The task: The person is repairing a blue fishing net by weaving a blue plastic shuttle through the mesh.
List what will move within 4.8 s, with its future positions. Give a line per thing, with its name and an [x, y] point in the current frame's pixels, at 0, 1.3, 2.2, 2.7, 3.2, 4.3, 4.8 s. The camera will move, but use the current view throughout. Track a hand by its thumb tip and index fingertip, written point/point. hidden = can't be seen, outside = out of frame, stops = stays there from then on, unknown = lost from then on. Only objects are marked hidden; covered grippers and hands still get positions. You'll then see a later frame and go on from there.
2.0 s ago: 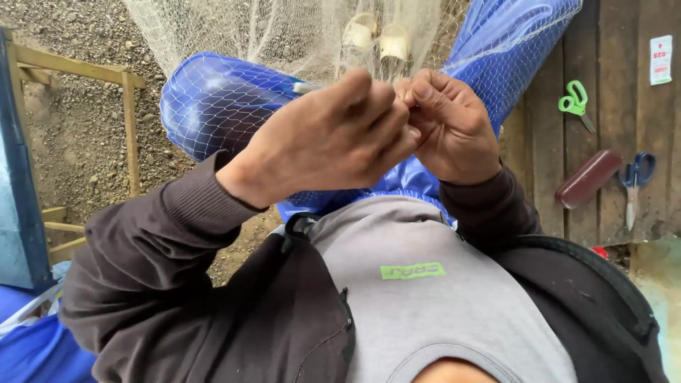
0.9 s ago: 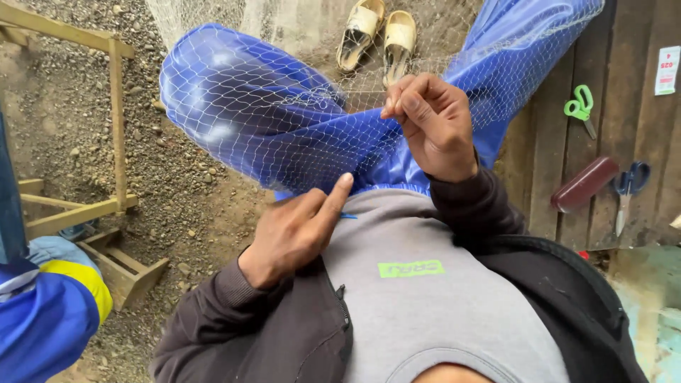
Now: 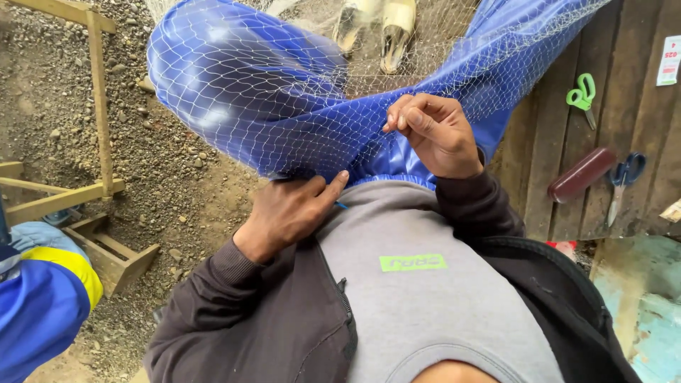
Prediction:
blue plastic netting shuttle: [338, 204] [327, 182] [427, 100] [428, 82] [396, 161] [427, 196] hidden
fine mesh fishing net: [335, 85] [341, 82] [333, 75] [332, 72] [356, 62] [363, 81] [343, 79]
left hand: [325, 194]/[348, 171] [330, 194]/[353, 163] [415, 104]/[430, 84] [429, 107]/[458, 77] [415, 165]/[444, 168] [454, 278]/[453, 272] [359, 165]/[377, 131]
right hand: [410, 111]/[404, 127] [443, 90]/[434, 111] [458, 89]/[450, 111] [444, 78]/[434, 92] [455, 66]/[442, 80] [445, 66]/[439, 84] [411, 71]/[408, 93]

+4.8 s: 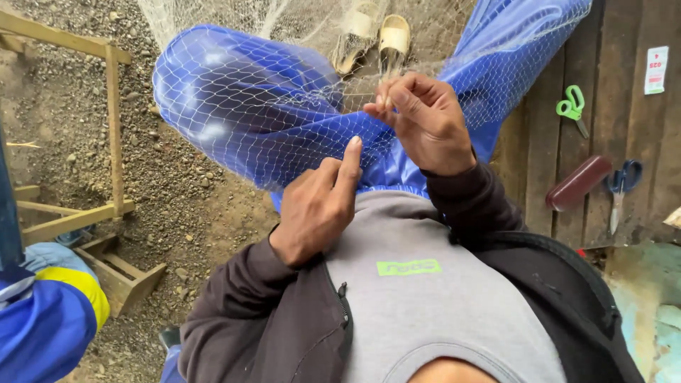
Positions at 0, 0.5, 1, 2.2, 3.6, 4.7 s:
blue plastic netting shuttle: hidden hidden hidden [372, 106] [421, 100] [402, 91]
fine mesh fishing net: [330, 94] [325, 96] [327, 100] [330, 78] [324, 75] [331, 74]
left hand: [348, 172]/[363, 140] [346, 197]/[363, 176] [346, 193]/[343, 193] [357, 118]/[363, 104] [431, 121]/[431, 97] [430, 151]/[425, 139]
right hand: [392, 84]/[391, 104] [392, 100]/[393, 117] [393, 123]/[391, 141] [435, 84]/[425, 101] [436, 99]/[429, 111] [424, 105]/[420, 125]

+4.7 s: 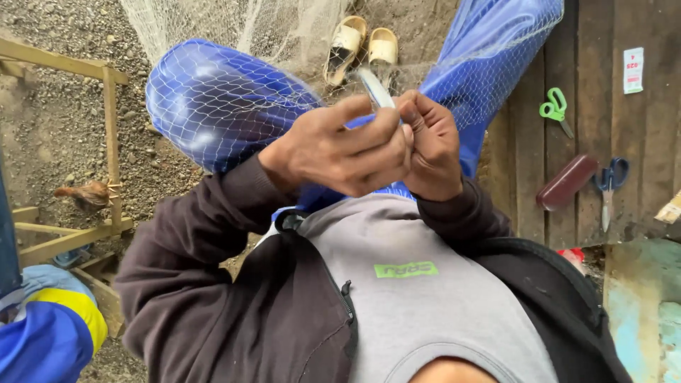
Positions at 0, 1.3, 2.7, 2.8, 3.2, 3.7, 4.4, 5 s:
blue plastic netting shuttle: [378, 94] hidden hidden [261, 53] [285, 117] [346, 237] [362, 215] [357, 197]
fine mesh fishing net: [314, 83] [324, 72] [351, 106] [335, 105] [342, 106] [319, 109] [324, 105] [324, 103]
left hand: [408, 149]/[403, 138] [383, 123]/[383, 116] unknown
right hand: [403, 108]/[400, 127] [421, 90]/[412, 110] [409, 90]/[402, 109] [409, 90]/[403, 109] [408, 91]/[402, 109] [387, 125]/[388, 146] [403, 106]/[389, 111] [387, 79]/[384, 78]

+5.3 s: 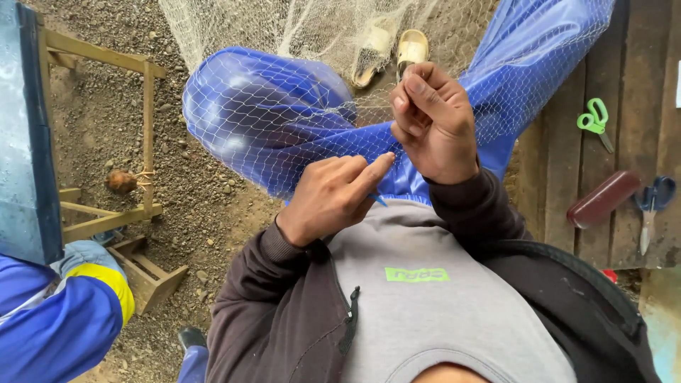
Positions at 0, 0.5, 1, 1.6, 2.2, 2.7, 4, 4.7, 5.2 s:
blue plastic netting shuttle: [377, 198] [367, 128] [388, 99] [321, 224] [325, 195] [347, 172] [330, 189] [327, 219] [329, 218]
fine mesh fishing net: [351, 104] [340, 91] [330, 94] [344, 102] [336, 104] [343, 93] [335, 99] [333, 109] [336, 109]
left hand: [369, 178]/[387, 157] [367, 135]/[369, 119] [394, 110]/[386, 81] [342, 236]/[345, 230] [348, 185]/[349, 154] [351, 167]/[354, 128] [350, 185]/[324, 139] [330, 205]/[338, 188] [334, 206]/[336, 179]
right hand: [414, 80]/[412, 83] [437, 87]/[435, 91] [431, 94]/[430, 96] [410, 96]/[405, 92] [400, 92]/[394, 100] [420, 74]/[416, 90] [425, 105]/[420, 120] [396, 120]/[395, 137] [408, 114]/[404, 128]

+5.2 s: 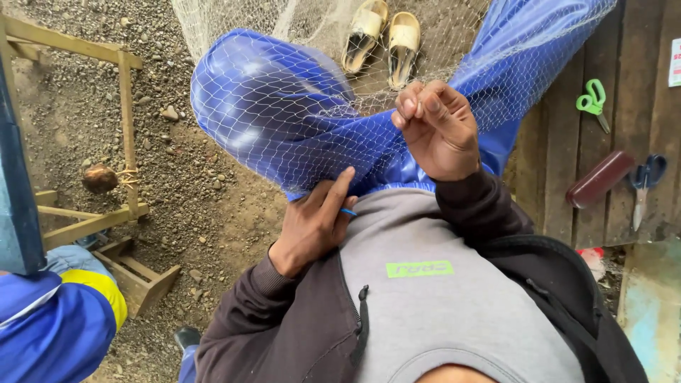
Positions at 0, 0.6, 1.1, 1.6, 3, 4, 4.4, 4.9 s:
blue plastic netting shuttle: [346, 212] [361, 191] [402, 89] [441, 100] [384, 89] hidden hidden [348, 206]
fine mesh fishing net: [351, 96] [358, 89] [333, 80] [342, 83] [367, 63] [350, 89] [345, 95] [345, 97]
left hand: [350, 199]/[352, 171] [370, 179]/[385, 158] [399, 93]/[403, 75] [427, 130]/[425, 93] [432, 147]/[440, 141] [331, 173]/[342, 148] [324, 178]/[339, 158] [334, 187]/[353, 164]
right hand: [430, 98]/[424, 114] [464, 87]/[458, 111] [461, 81]/[455, 103] [446, 97]/[446, 110] [443, 77]/[446, 98] [416, 97]/[413, 114] [415, 118]/[406, 129] [416, 119]/[411, 134]

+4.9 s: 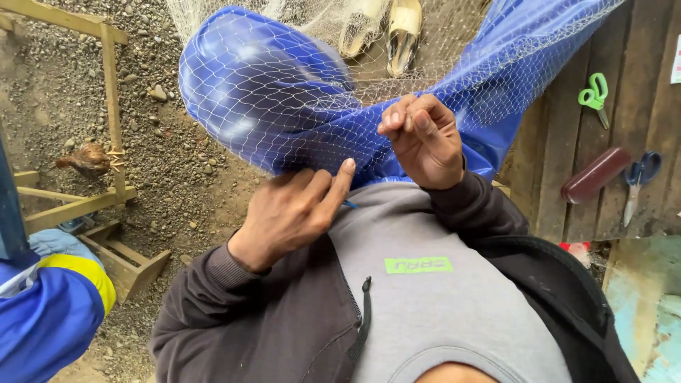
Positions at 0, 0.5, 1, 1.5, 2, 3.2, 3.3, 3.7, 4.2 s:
blue plastic netting shuttle: [347, 204] [340, 186] [427, 101] [454, 114] [441, 114] [440, 94] [450, 93] [476, 143] hidden
fine mesh fishing net: [346, 87] [349, 86] [345, 76] [350, 81] [354, 82] [332, 70] [336, 65] [368, 91] [385, 71]
left hand: [332, 184]/[352, 161] [339, 181]/[364, 164] [411, 108]/[424, 85] [443, 140]/[453, 105] [423, 122]/[443, 114] [447, 91]/[443, 94] [458, 100]/[441, 89] [489, 216]/[487, 223] [439, 132]/[433, 123]
right hand: [420, 114]/[413, 129] [473, 97]/[462, 113] [473, 102]/[467, 121] [469, 112]/[464, 122] [484, 104]/[475, 122] [447, 96]/[437, 91] [442, 96]/[437, 92] [456, 87]/[448, 104] [464, 92]/[455, 110]

